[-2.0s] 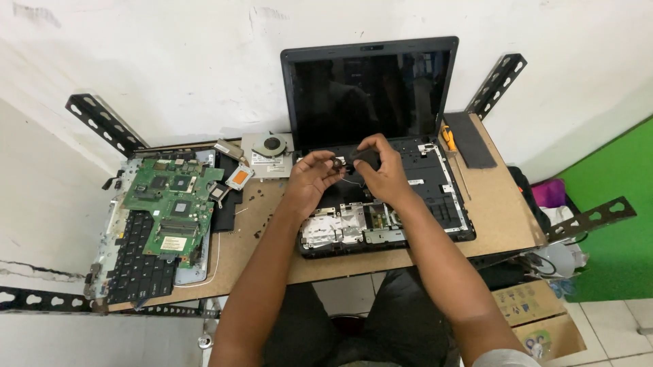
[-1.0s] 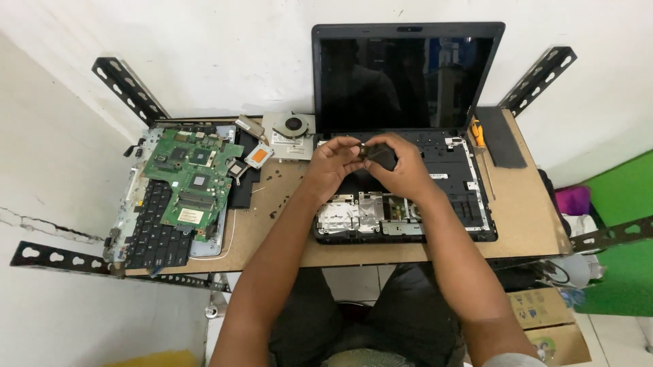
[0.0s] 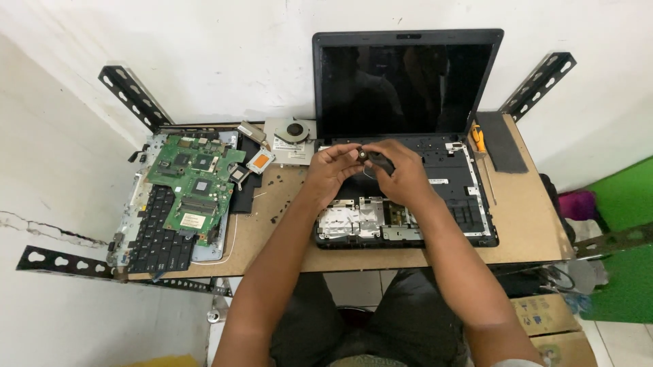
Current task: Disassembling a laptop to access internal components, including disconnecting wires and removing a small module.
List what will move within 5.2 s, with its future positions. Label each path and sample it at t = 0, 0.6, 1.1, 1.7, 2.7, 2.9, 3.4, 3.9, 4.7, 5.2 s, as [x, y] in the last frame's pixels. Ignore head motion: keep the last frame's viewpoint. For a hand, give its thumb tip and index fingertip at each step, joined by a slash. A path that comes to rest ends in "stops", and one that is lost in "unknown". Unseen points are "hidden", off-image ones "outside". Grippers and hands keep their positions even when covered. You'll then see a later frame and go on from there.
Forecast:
right hand: [373, 157]/[361, 144] [380, 158]/[364, 143] [381, 157]/[363, 144] [383, 159]/[364, 150] [379, 143]/[373, 142] [379, 143]/[374, 143] [378, 145]/[373, 144] [377, 148]/[370, 146] [383, 154]/[365, 150] [391, 145]/[378, 142]

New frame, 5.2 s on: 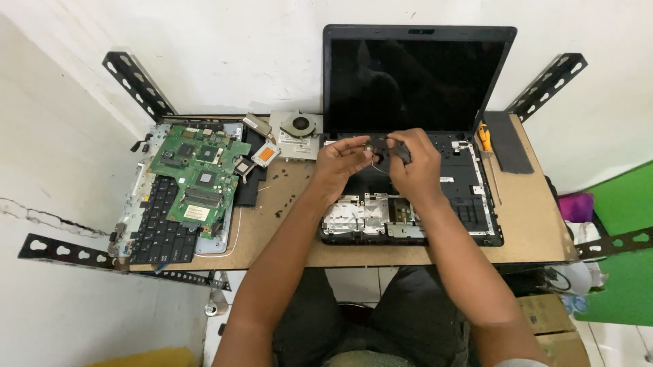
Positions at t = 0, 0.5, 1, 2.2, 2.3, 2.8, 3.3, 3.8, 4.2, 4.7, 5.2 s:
folded dark gray sandpaper piece: [401, 152] [390, 159] [400, 147] [397, 149] [397, 144] [396, 153] [394, 153] stops
right hand: [400, 141]/[388, 137] [388, 158]/[377, 153] [388, 148]/[389, 130] [394, 148]/[384, 141] [391, 149]/[389, 123] [384, 159]/[385, 153] [382, 158]/[378, 148] [388, 153]/[381, 147] stops

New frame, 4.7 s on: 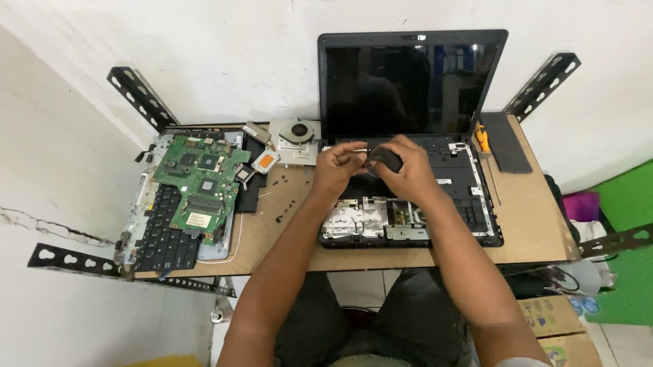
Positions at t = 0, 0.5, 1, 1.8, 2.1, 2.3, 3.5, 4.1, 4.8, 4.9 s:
right hand: [379, 157]/[372, 154] [380, 154]/[376, 152] [381, 155]/[375, 152] [381, 156]/[376, 151] [381, 159]/[376, 154] [384, 153]/[382, 147] [379, 157]/[373, 149] [380, 158]/[373, 152] [383, 157]/[379, 150] [387, 155]/[385, 146]

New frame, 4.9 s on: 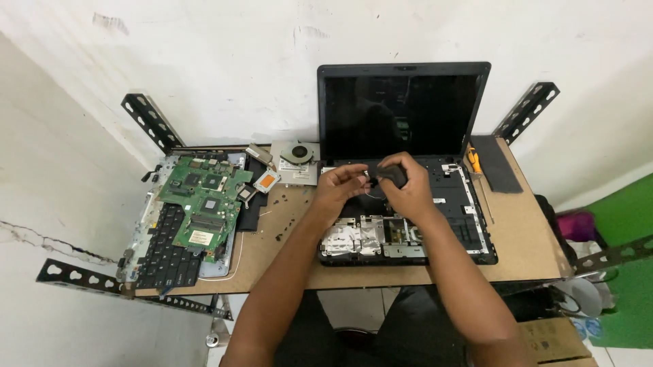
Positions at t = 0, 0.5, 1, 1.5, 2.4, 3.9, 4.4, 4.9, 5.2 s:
folded dark gray sandpaper piece: [392, 175] [424, 123] [433, 104] [394, 145] [383, 176] stops
right hand: [383, 175]/[381, 167] [407, 118]/[448, 44] [418, 99]/[460, 14] [379, 152]/[379, 128] [375, 178]/[369, 169] stops

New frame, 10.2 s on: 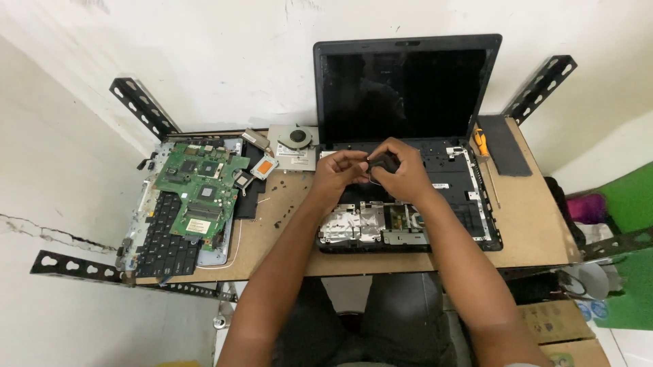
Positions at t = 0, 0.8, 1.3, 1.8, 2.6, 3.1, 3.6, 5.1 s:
folded dark gray sandpaper piece: [384, 163] [381, 162] [383, 162] [382, 160] outside [380, 161] stops
right hand: [377, 165]/[370, 159] [375, 168]/[366, 155] [375, 166]/[367, 154] [374, 168]/[364, 153] outside [370, 168]/[363, 152] [377, 164]/[369, 154] [374, 166]/[367, 157]

